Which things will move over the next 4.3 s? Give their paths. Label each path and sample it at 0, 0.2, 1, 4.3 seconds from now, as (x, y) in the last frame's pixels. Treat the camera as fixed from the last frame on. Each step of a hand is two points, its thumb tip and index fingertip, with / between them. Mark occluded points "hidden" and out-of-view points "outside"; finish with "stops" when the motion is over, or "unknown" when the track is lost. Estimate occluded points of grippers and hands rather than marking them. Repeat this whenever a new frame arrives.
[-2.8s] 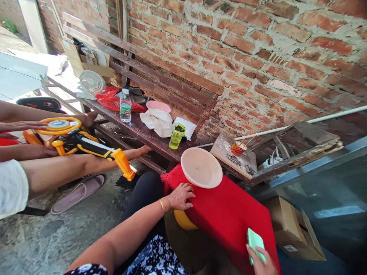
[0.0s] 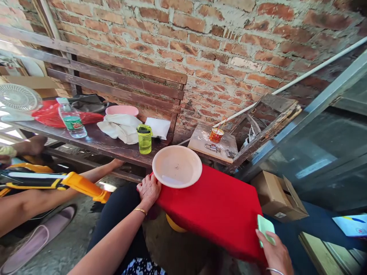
mint green scrubbing brush: (266, 230) (254, 219) (266, 221) (251, 217)
right hand: (260, 230)/(263, 233) (247, 222)/(249, 222) (262, 220)/(262, 222) (255, 219)/(254, 208)

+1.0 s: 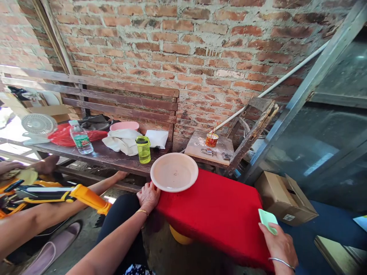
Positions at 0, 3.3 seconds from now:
mint green scrubbing brush: (268, 222) (249, 216)
right hand: (263, 220)/(265, 224) (252, 217)/(252, 207)

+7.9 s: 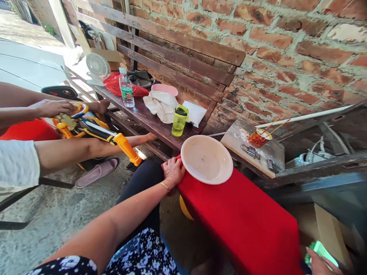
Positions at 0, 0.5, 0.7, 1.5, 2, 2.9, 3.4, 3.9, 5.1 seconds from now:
mint green scrubbing brush: hidden (236, 191) (295, 244) (245, 216) (283, 242) outside (215, 223) outside (263, 246)

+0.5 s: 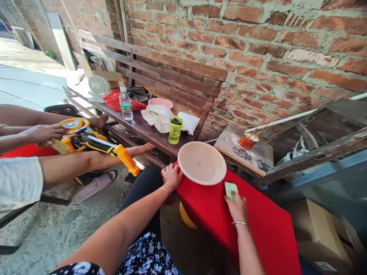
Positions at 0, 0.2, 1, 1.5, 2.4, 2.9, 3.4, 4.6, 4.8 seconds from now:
mint green scrubbing brush: (232, 192) (291, 238) (242, 215) (278, 236) outside (214, 222) outside (259, 240) (209, 207)
right hand: (227, 195)/(231, 192) (280, 233)/(286, 238) (238, 222)/(240, 216) (268, 237)/(273, 235) outside (208, 230)/(211, 222) outside (239, 235)/(244, 232) (204, 214)/(207, 208)

